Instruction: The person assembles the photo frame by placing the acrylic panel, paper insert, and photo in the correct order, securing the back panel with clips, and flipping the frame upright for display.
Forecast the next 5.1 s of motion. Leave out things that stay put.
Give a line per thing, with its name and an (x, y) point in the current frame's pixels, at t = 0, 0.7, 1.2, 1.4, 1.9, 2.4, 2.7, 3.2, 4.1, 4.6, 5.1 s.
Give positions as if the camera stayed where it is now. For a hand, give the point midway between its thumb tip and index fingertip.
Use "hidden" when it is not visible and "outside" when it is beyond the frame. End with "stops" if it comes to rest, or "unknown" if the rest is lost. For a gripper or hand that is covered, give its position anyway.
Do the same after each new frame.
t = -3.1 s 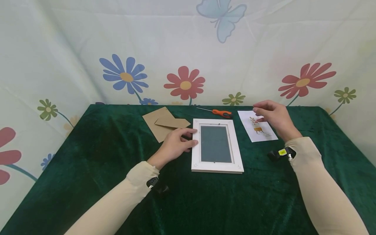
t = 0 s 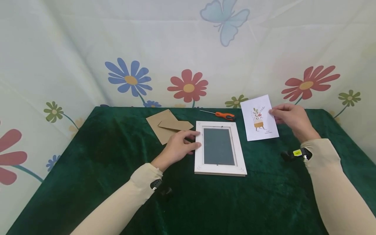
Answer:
white photo card with deer illustration: (259, 118) (259, 118) (257, 125) (254, 128) (248, 132) (244, 132) (241, 132) (232, 137) (224, 146) (223, 149) (222, 148)
right hand: (264, 109) (262, 106) (255, 109) (252, 111) (245, 116) (241, 117) (236, 117) (225, 121) (213, 129) (209, 132) (206, 133)

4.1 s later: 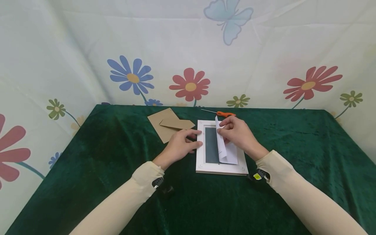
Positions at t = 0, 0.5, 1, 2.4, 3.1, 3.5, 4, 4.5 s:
right hand: (215, 128) (210, 131) (208, 132) (204, 135) (226, 117) (234, 114) (235, 120) (232, 125)

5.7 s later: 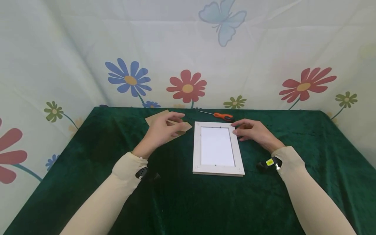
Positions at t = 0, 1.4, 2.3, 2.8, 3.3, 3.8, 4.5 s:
brown cardboard back panel with stand: (167, 127) (167, 127) (167, 127) (166, 126) (167, 126) (167, 122) (167, 116)
left hand: (181, 120) (147, 109) (146, 117) (148, 120) (147, 119) (147, 111) (148, 101)

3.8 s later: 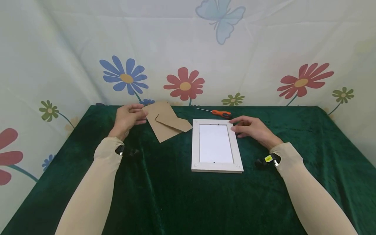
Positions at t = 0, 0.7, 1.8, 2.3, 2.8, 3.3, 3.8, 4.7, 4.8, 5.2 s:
brown cardboard back panel with stand: (164, 121) (165, 114) (190, 114) (202, 123) (210, 129) (212, 133) (214, 136) (215, 138) stops
left hand: (144, 109) (145, 100) (168, 98) (181, 105) (189, 110) (193, 113) (195, 114) (197, 117) stops

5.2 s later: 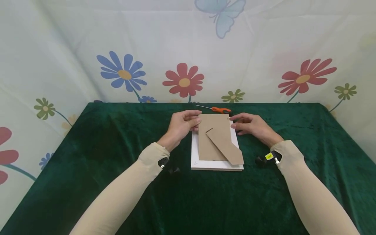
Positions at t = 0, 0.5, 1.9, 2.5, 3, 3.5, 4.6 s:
left hand: (197, 116) (198, 118) (199, 122) stops

